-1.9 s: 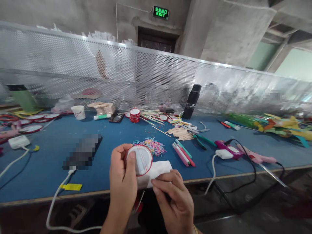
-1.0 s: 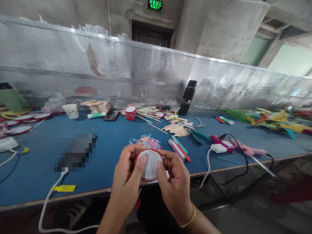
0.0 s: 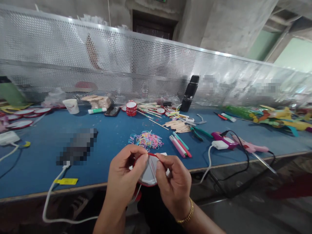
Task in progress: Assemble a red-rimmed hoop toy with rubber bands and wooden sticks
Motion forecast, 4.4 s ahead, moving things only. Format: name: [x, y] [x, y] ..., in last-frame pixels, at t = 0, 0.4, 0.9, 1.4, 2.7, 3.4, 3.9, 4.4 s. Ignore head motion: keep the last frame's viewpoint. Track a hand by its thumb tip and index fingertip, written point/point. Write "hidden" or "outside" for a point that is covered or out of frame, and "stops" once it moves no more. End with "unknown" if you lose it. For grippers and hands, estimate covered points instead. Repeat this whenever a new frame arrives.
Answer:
red-rimmed white hoop: [149, 170] [152, 161] [150, 156] [150, 156] [146, 173] [145, 173] [146, 172] [149, 159]
left hand: [146, 154]/[146, 156] [151, 157]/[147, 142] [154, 167]/[147, 138] [155, 167]/[147, 139] [139, 156]/[142, 156] [141, 157]/[139, 164] [142, 156]/[142, 161] [154, 179]/[146, 140]
right hand: [158, 164]/[155, 157] [163, 154]/[160, 151] [164, 149]/[158, 149] [164, 149]/[159, 149] [160, 166]/[156, 160] [159, 168]/[155, 163] [159, 166]/[154, 161] [161, 151]/[157, 152]

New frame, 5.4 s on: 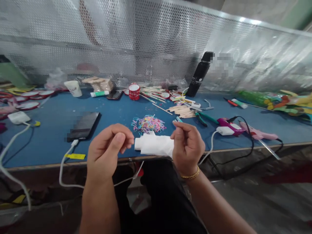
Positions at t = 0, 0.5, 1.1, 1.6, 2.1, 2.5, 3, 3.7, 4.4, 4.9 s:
red-rimmed white hoop: [165, 95] [165, 95] [165, 95] [165, 95] [165, 95] [162, 94] [159, 93] [149, 113] [134, 112] [140, 112]
left hand: [125, 134]/[130, 141] [129, 127]/[133, 137] [133, 120]/[136, 134] [145, 106]/[148, 122] [137, 101]/[142, 114] [136, 105]/[140, 118] [138, 105]/[139, 108] [153, 110]/[143, 105] [135, 111]/[136, 107] [139, 113]/[142, 110]
right hand: [179, 132]/[174, 126] [184, 129]/[179, 123] [185, 121]/[180, 116] [188, 101]/[181, 97] [163, 92]/[165, 91] [161, 99]/[162, 95] [164, 93]/[164, 93] [163, 116]/[157, 116] [158, 122]/[157, 123] [160, 115]/[158, 113]

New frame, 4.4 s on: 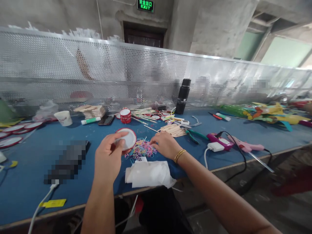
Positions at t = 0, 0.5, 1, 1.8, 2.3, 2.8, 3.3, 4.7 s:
red-rimmed white hoop: [125, 139] [130, 139] [131, 140] [131, 142] [131, 141] [129, 141] [127, 144] [127, 156]
small rubber band: hidden [150, 137] [148, 140] [145, 141] [140, 143] [136, 145] [135, 159] hidden
left hand: [126, 139]/[127, 134] [130, 141]/[133, 137] [133, 142]/[135, 137] [135, 143]/[136, 139] [139, 145]/[140, 144] [133, 146]/[135, 150] [128, 147]/[131, 152] [129, 146]/[125, 141]
right hand: [151, 145]/[151, 145] [152, 138]/[150, 137] [151, 141]/[149, 142] [148, 143]/[145, 143] [143, 142]/[144, 146] [138, 145]/[140, 149] [142, 168]/[138, 172] [128, 172]/[133, 143]

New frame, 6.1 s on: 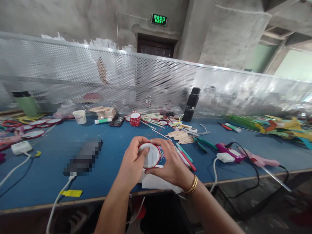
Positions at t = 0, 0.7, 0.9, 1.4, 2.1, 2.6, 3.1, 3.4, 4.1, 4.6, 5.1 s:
red-rimmed white hoop: [149, 155] [140, 149] [140, 148] [142, 148] [130, 148] [129, 147] [131, 144] [129, 144] [131, 145] [137, 143] [142, 144]
left hand: [148, 147]/[148, 143] [137, 141]/[134, 137] [137, 141]/[134, 137] [139, 140]/[136, 137] [133, 136]/[132, 134] [128, 137]/[130, 134] [128, 140]/[130, 131] [126, 140]/[128, 131] [129, 141]/[132, 134] [140, 146]/[143, 143] [148, 148]/[148, 150]
right hand: [144, 170]/[150, 144] [151, 165]/[150, 168] [153, 164]/[152, 167] [155, 162]/[150, 160] [174, 144]/[171, 142] [158, 145]/[156, 145] [145, 144]/[141, 148] [142, 190]/[145, 201] [156, 147]/[153, 145] [153, 144]/[154, 145] [151, 149]/[151, 151]

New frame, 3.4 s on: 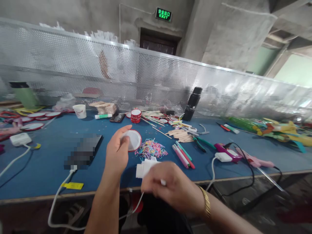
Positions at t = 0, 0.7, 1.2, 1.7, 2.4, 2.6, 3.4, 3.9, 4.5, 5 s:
red-rimmed white hoop: [131, 140] [133, 141] [139, 140] [144, 141] [137, 140] [142, 142] [150, 148] [155, 152] [148, 144] [146, 143]
small rubber band: hidden hidden [153, 141] [151, 145] [145, 156] [145, 157] hidden hidden hidden hidden
left hand: [128, 136]/[130, 127] [131, 137]/[134, 130] [142, 143]/[145, 140] [149, 145]/[149, 146] [139, 143]/[140, 147] [143, 145]/[144, 149] [149, 148]/[147, 136] [152, 150]/[152, 142] [149, 142]/[146, 133] [146, 140]/[141, 132]
right hand: [144, 184]/[147, 195] [156, 144]/[154, 142] [154, 141]/[155, 142] [152, 146]/[152, 147] [152, 167]/[150, 173] [149, 166]/[145, 169] [152, 168]/[159, 142] [148, 171]/[154, 141] [155, 157]/[150, 159] [156, 162]/[152, 164]

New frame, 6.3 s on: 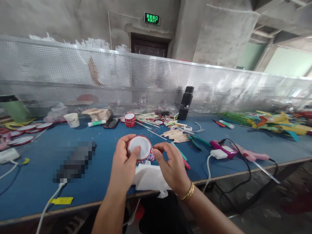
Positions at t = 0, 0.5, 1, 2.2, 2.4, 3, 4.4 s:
red-rimmed white hoop: [139, 148] [144, 150] [147, 151] [143, 153] [148, 153] [131, 144] [136, 148]
left hand: [139, 146]/[134, 138] [143, 148]/[140, 139] [146, 150]/[144, 141] [142, 150]/[142, 140] [148, 151]/[145, 141] [137, 150]/[128, 134] [135, 150]/[134, 146]
right hand: [154, 150]/[154, 151] [166, 145]/[165, 155] [161, 146]/[166, 158] [191, 166]/[194, 174] [170, 162]/[166, 154] [179, 152]/[186, 165] [162, 150]/[161, 152]

